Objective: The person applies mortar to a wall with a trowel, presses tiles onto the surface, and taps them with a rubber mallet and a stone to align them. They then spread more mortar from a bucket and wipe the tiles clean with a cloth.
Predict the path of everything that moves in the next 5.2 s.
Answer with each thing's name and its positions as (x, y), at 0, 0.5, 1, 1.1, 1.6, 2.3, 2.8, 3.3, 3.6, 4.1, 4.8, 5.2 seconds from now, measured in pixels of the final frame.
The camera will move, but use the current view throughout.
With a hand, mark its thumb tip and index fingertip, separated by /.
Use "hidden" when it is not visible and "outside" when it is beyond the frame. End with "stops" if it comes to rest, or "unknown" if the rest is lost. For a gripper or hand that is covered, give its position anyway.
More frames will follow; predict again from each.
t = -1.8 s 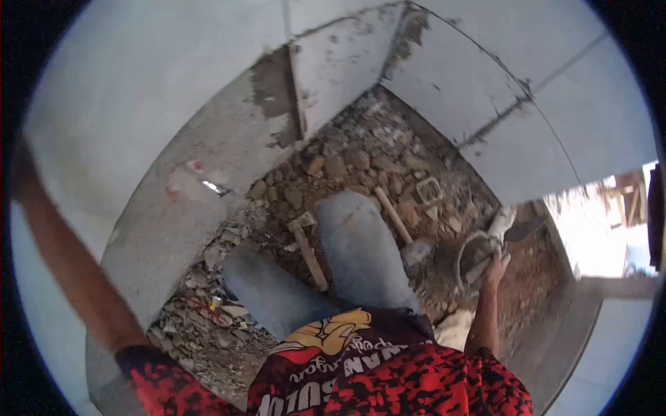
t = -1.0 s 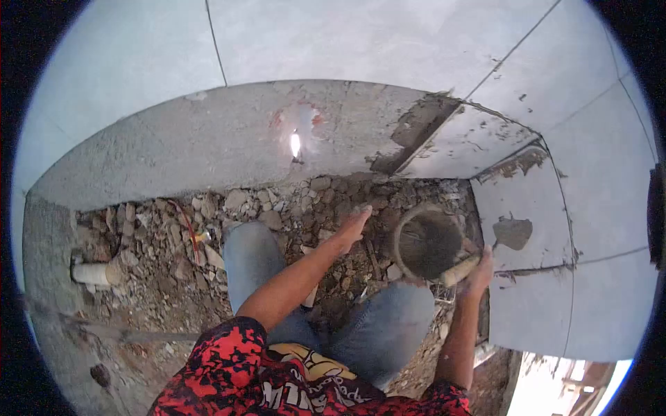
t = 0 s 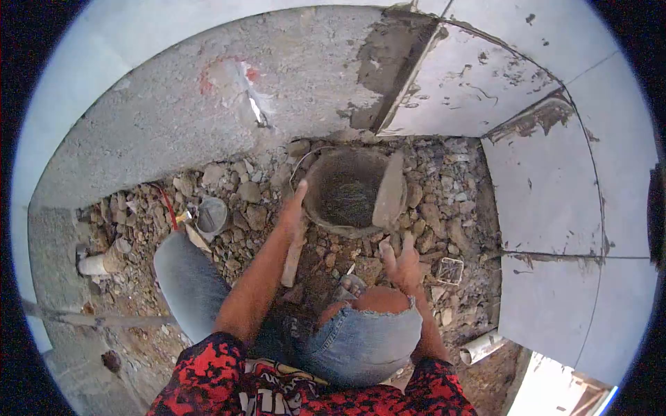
round mortar bucket with wire handle: (353, 191) (360, 196) (353, 199) (349, 200) (355, 203) (366, 223) (371, 223) (363, 208) (365, 209) (373, 215) (381, 224) (383, 227)
wooden-handled trowel: (388, 213) (406, 260) (408, 231) (381, 233) (452, 265) (370, 263) (382, 237) (386, 263) (437, 280) (407, 246) (383, 245) (389, 239)
left hand: (309, 184)/(298, 190) (302, 184)/(322, 184) (303, 173)/(322, 178) (298, 172)/(317, 178) (314, 176)/(322, 178) (342, 193)/(344, 195) (344, 192)/(343, 189) (321, 174)/(330, 179) (329, 175)/(335, 178) (347, 187)/(344, 183) (360, 198)/(354, 192) (364, 198)/(359, 190)
right hand: (389, 246)/(404, 235) (419, 290)/(425, 269) (409, 273)/(424, 255) (394, 276)/(406, 256) (452, 296)/(464, 276) (373, 304)/(376, 286) (388, 270)/(394, 257) (412, 294)/(411, 273) (459, 303)/(457, 280) (417, 255)/(412, 252) (391, 262)/(392, 252) (407, 265)/(408, 244)

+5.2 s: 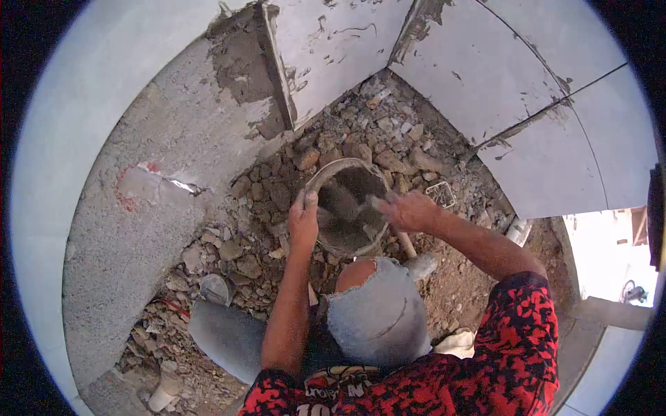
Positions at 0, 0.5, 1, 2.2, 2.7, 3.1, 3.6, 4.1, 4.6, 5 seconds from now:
round mortar bucket with wire handle: (348, 206) (351, 210) (346, 214) (339, 209) (346, 207) (353, 202) (358, 208) (357, 199) (356, 192) (352, 194)
wooden-handled trowel: (362, 211) (372, 209) (375, 213) (346, 225) (368, 225) (375, 198) (379, 211) (377, 231) (379, 206) (360, 219)
left hand: (315, 194)/(308, 189) (327, 199)/(317, 192) (315, 196)/(311, 190) (289, 194)/(292, 197) (319, 184)/(315, 178) (340, 174)/(329, 167) (343, 181)/(336, 176) (345, 175)/(332, 172) (344, 170)/(336, 165) (339, 171)/(328, 163)
right hand: (392, 222)/(381, 203) (386, 235)/(390, 218) (389, 232)/(390, 218) (361, 245)/(365, 237) (384, 240)/(379, 219) (397, 228)/(393, 209) (384, 235)/(386, 223) (391, 251)/(392, 236) (409, 216)/(400, 199) (389, 243)/(383, 225)

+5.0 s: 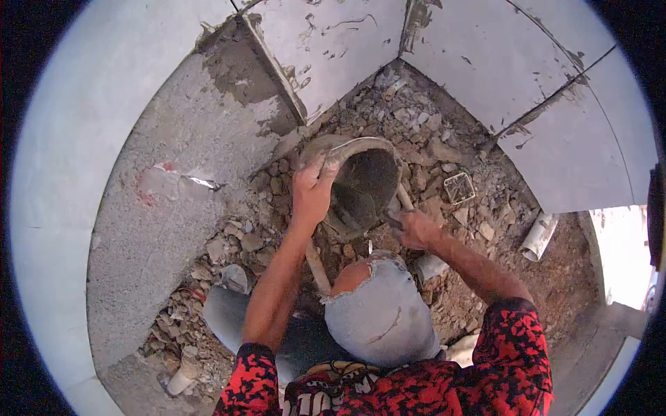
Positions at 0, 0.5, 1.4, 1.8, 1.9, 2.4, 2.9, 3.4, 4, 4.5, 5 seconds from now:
round mortar bucket with wire handle: (352, 185) (323, 173) (249, 210) (236, 230) (242, 231) (233, 225) (228, 221) (221, 221) (219, 222) (215, 221) (226, 218)
wooden-handled trowel: (373, 211) (346, 208) (164, 162) (108, 205) (97, 197) (192, 131) (209, 155) (189, 163) (141, 211) (162, 200) (149, 205)
left hand: (336, 163)/(328, 156) (273, 171)/(282, 166) (206, 222)/(220, 215) (197, 232)/(211, 223) (200, 230)/(213, 218) (192, 240)/(207, 229) (189, 240)/(203, 226) (182, 241)/(199, 228) (187, 237)/(201, 224) (183, 237)/(202, 230) (190, 237)/(202, 223)
right hand: (402, 236)/(396, 217) (367, 244)/(365, 223) (154, 207)/(178, 166) (106, 225)/(108, 188) (117, 242)/(114, 208) (183, 163)/(196, 138) (207, 199)/(214, 176) (193, 204)/(197, 181) (143, 243)/(150, 221) (169, 240)/(173, 217) (158, 244)/(161, 221)

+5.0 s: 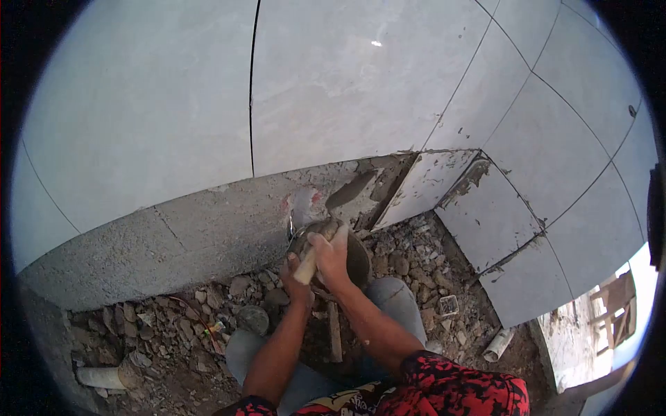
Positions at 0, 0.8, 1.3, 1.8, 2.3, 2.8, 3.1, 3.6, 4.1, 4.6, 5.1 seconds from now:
round mortar bucket with wire handle: (335, 259) (329, 259) (330, 259) (340, 263) (338, 260) (354, 262) (356, 278) (392, 330) (381, 385) (386, 393) (367, 403)
wooden-handled trowel: (333, 211) (378, 209) (381, 204) (315, 228) (321, 218) (344, 268) (363, 306) (405, 344) (410, 401) (415, 405) (392, 407)
left hand: (292, 256)/(301, 253) (292, 252)/(294, 257) (292, 252)/(288, 254) (296, 254)/(309, 251) (303, 248)/(309, 252) (303, 250)/(311, 256) (321, 269)/(309, 278) (370, 315)/(337, 329) (356, 374)/(328, 382) (361, 386)/(341, 388) outside
right hand: (314, 241)/(326, 228) (359, 231)/(368, 221) (369, 223)/(378, 214) (304, 261)/(318, 239) (301, 247)/(313, 234) (345, 305)/(344, 283) (405, 313)/(400, 305) (442, 354)/(432, 356) outside outside outside

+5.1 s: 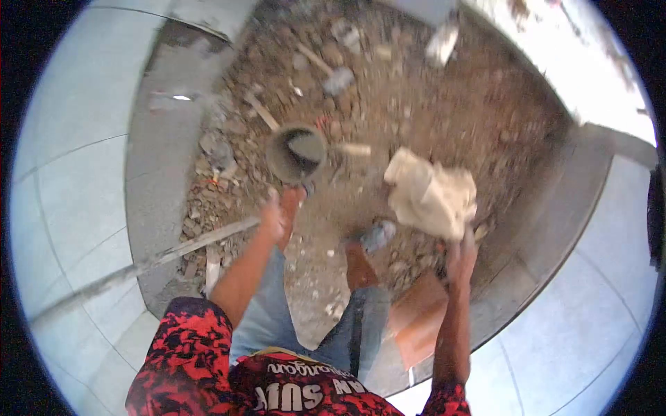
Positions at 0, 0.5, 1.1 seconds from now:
left hand: (273, 189)/(284, 194) outside/(563, 366) unknown

